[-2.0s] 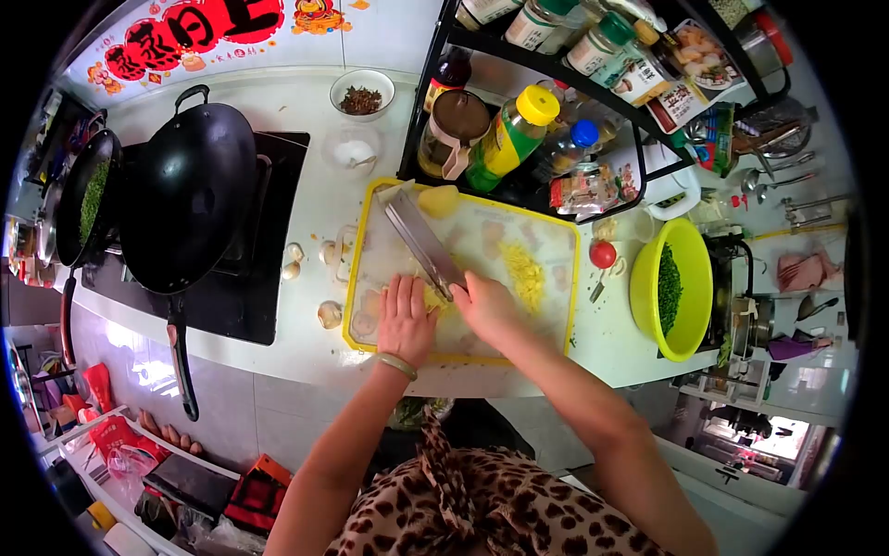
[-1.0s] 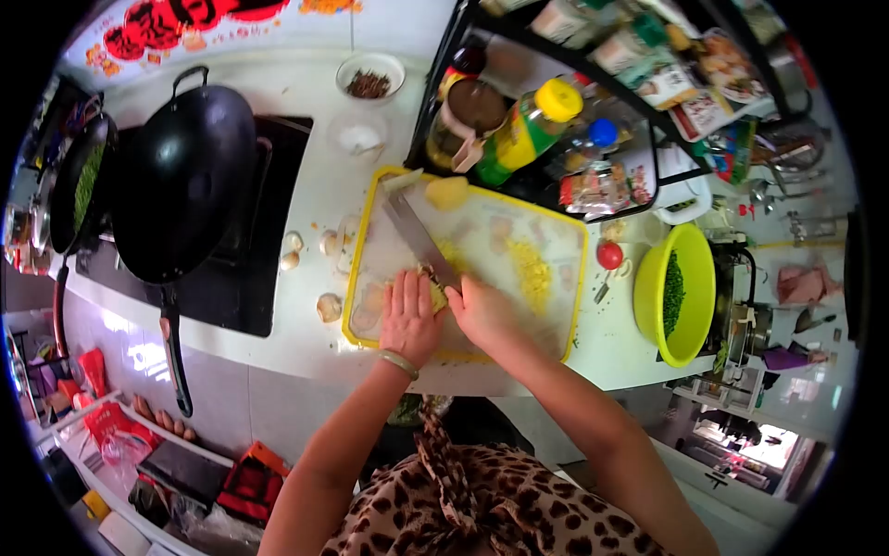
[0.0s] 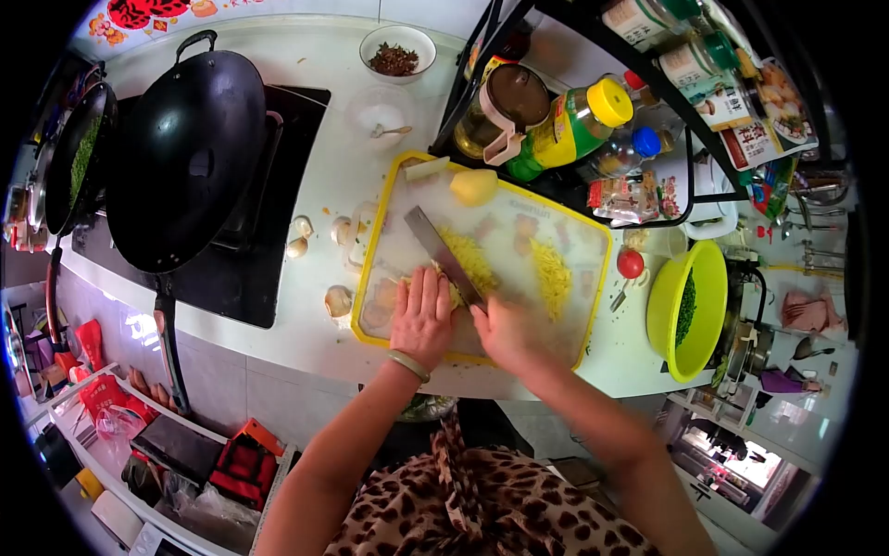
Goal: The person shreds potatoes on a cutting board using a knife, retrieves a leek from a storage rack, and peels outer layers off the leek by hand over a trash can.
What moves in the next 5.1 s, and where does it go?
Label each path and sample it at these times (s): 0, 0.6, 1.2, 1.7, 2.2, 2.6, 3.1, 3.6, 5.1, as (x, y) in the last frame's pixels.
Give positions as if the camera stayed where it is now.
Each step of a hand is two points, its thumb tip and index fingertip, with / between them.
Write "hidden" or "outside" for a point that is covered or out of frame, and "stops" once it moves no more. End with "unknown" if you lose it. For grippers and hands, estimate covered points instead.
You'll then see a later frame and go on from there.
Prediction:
steel cleaver with wooden handle: (449, 264) (477, 302) (440, 252) (476, 297) (440, 260) (473, 285) (461, 288) (475, 266) (434, 274)
large pile of potato shreds: (460, 264) (461, 281) (462, 267) (463, 276) (458, 265) (459, 281) (462, 267) (447, 283) (455, 267)
left hand: (441, 290)/(430, 256) (447, 297)/(424, 258) (443, 290)/(428, 258) (443, 291)/(425, 260) (438, 290)/(426, 262) (443, 294)/(426, 264) (435, 286)/(425, 264) (426, 287)/(414, 263) (430, 281)/(415, 251)
right hand: (462, 288)/(477, 292) (498, 322)/(510, 319) (450, 281)/(466, 288) (492, 316)/(507, 314) (450, 289)/(467, 294) (490, 305)/(504, 307) (470, 311)/(486, 313) (487, 291)/(500, 290) (448, 298)/(463, 301)

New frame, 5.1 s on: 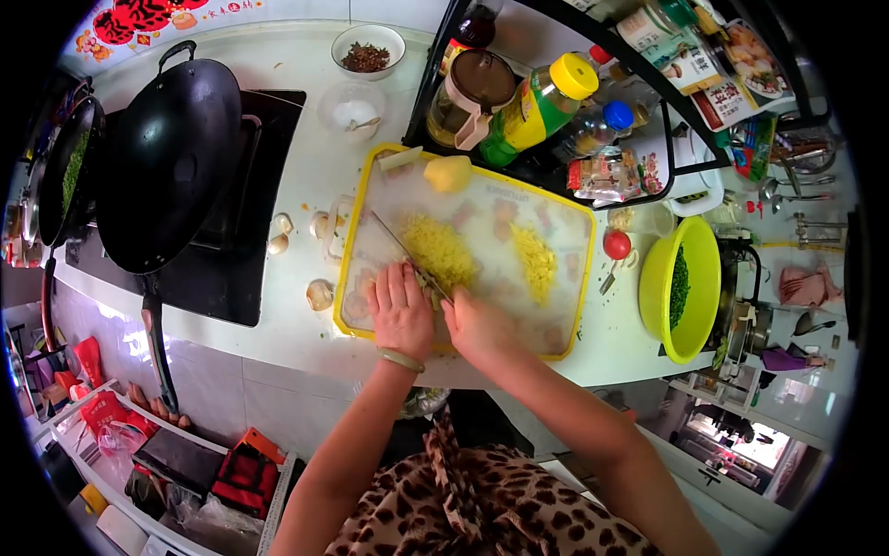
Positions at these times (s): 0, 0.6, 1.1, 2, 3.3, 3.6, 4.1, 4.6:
steel cleaver with wooden handle: (415, 263) (453, 289) (417, 259) (431, 279) (414, 251) (433, 263) (434, 285) (423, 263)
left hand: (413, 271)/(394, 241) (408, 271)/(394, 250) (409, 274)/(397, 254) (403, 270)/(396, 258) (404, 276)/(397, 267) stops
right hand: (430, 285)/(446, 289) (476, 312)/(491, 312) (432, 288)/(449, 291) (451, 301)/(466, 303) (428, 283)/(441, 283) (453, 282)/(469, 279) (455, 306)/(470, 303) (442, 281)/(457, 283)

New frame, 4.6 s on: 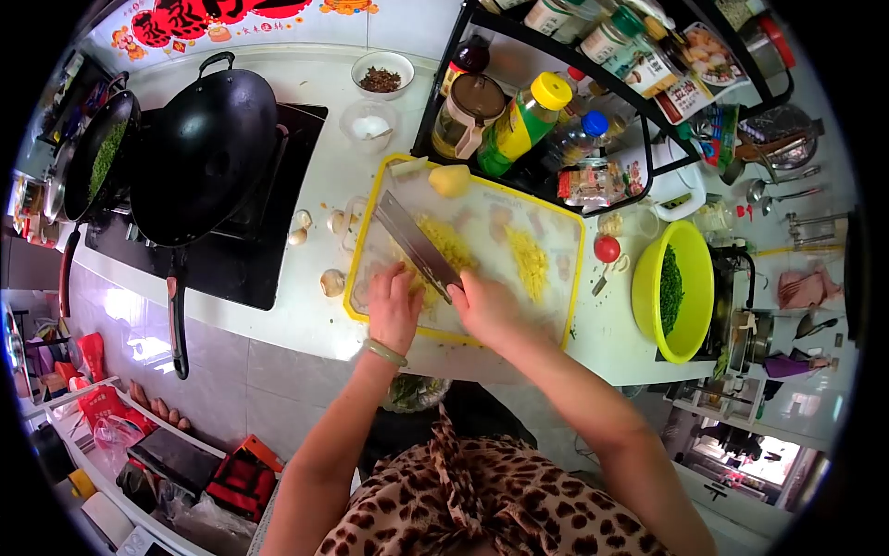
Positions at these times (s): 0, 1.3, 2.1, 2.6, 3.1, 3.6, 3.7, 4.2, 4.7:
steel cleaver with wooden handle: (424, 250) (431, 276) (428, 270) (417, 258) (430, 279) (416, 249) (419, 253) (421, 278) (416, 258)
right hand: (440, 266)/(454, 270) (450, 291)/(464, 293) (447, 284)/(464, 287) (426, 279)/(439, 285) (448, 294)/(464, 297) (424, 274)/(436, 279) (430, 268)/(443, 273) (438, 295)/(451, 299) (429, 277)/(444, 282)

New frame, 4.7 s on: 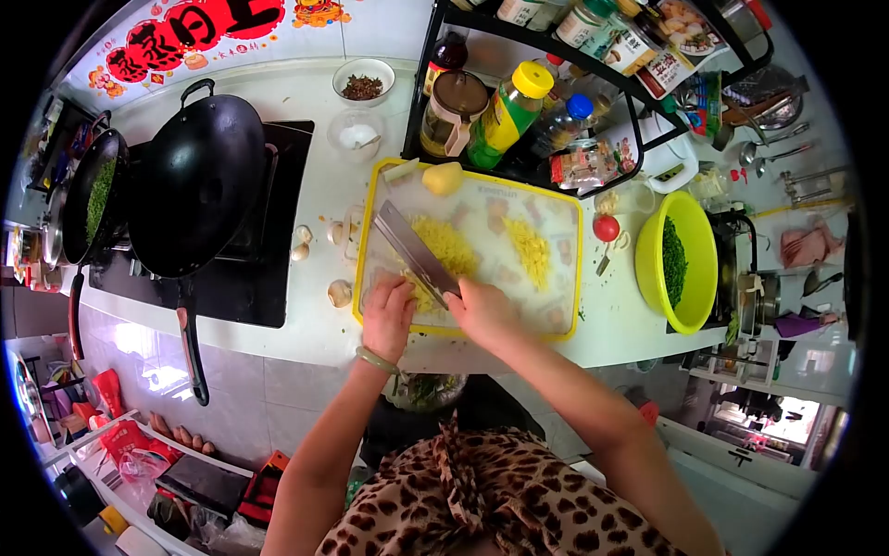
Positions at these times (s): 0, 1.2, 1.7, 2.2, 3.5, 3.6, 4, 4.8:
steel cleaver with wooden handle: (421, 257) (423, 279) (418, 259) (409, 277) (412, 286) (406, 285) (412, 282) (398, 284)
left hand: (400, 282)/(399, 270) (401, 283)/(400, 272) (399, 288)/(398, 278) (404, 291)/(400, 284) (399, 290)/(399, 287) stops
right hand: (435, 275)/(451, 278) (440, 293)/(455, 294) (431, 278)/(448, 281) (428, 297)/(439, 299) (434, 303)/(446, 305) (428, 303)/(440, 305) (432, 295)/(445, 297) (418, 302)/(430, 304)

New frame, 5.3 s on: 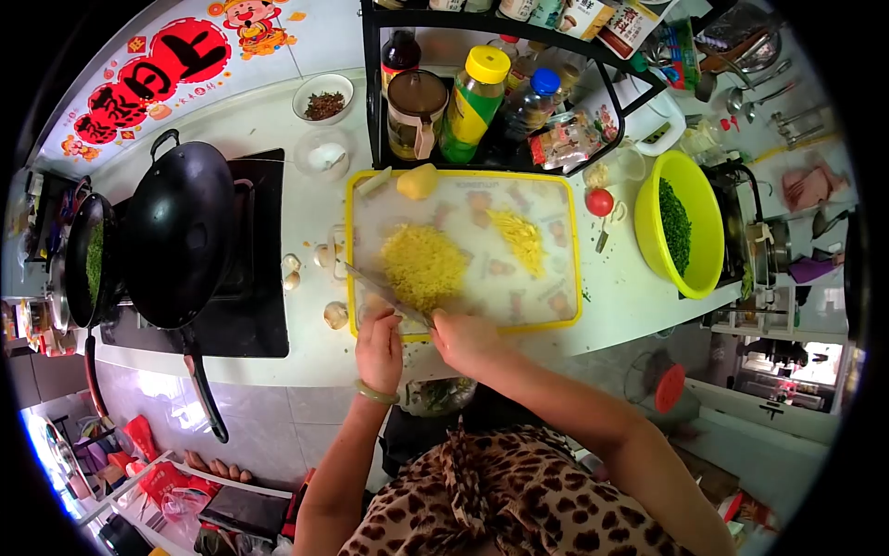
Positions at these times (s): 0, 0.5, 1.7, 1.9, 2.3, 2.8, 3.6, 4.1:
steel cleaver with wooden handle: (393, 300) (400, 304) (429, 306) (430, 294) (468, 297) (473, 309) (481, 328) (489, 324)
left hand: (379, 307)/(383, 295) (395, 306)/(392, 298) (344, 319)/(342, 310) (334, 312)/(332, 304) (448, 330)/(461, 286) (479, 333)/(491, 269) (405, 261)/(411, 250) (416, 292)/(423, 268)
right hand: (419, 311)/(432, 310) (431, 307)/(437, 308) (468, 306)/(474, 305) (467, 294)/(472, 292) (503, 293)/(502, 285) (509, 312)/(510, 298) (531, 317)/(532, 311) (539, 317)/(543, 308)

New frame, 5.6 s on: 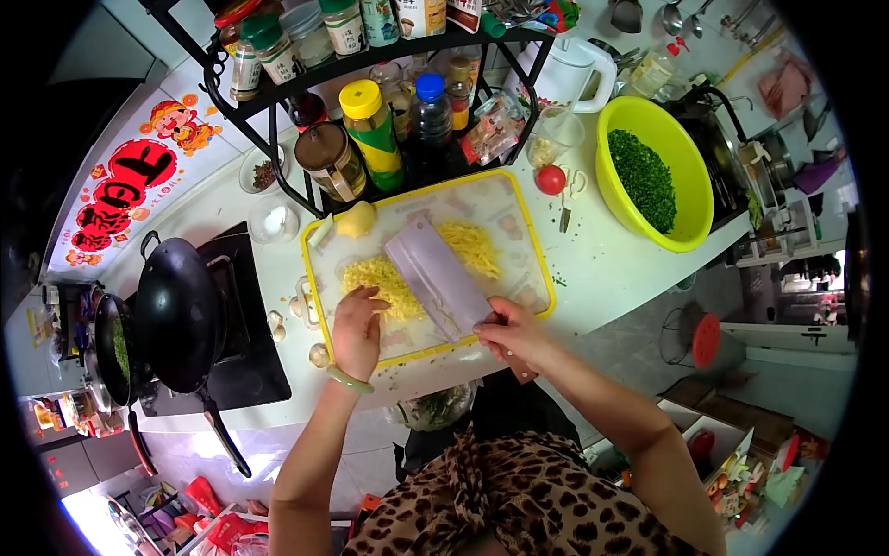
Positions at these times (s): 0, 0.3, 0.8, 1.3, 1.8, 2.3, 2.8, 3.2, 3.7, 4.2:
steel cleaver with wooden handle: (443, 285) (431, 287) (439, 296) (520, 261) (478, 281) (491, 247) (493, 259) (495, 264) (494, 264) (518, 252)
peeled potato chunk: (354, 220) (354, 220) (354, 220) (356, 222) (376, 249) (479, 299) (475, 300) (478, 291) (502, 294) (497, 289)
small pile of potato shreds: (471, 247) (471, 247) (471, 247) (471, 247) (473, 246) (479, 229) (474, 235) (473, 233) (480, 229) (480, 229)
left hand: (367, 297)/(371, 284) (426, 330)/(428, 283) (407, 319)/(399, 271) (354, 215)/(342, 183) (370, 247)/(359, 205) (465, 303)/(467, 265) (458, 296)/(452, 265) (475, 293)/(451, 266) (494, 291)/(467, 265) (486, 290)/(466, 270)
right hand: (462, 307)/(472, 305) (449, 296)/(453, 302) (466, 296)/(463, 308) (540, 275)/(539, 285) (511, 294)/(516, 288) (518, 257)/(526, 250) (521, 270)/(530, 266) (524, 275)/(534, 269) (525, 267)/(528, 260) (552, 254)/(559, 247)

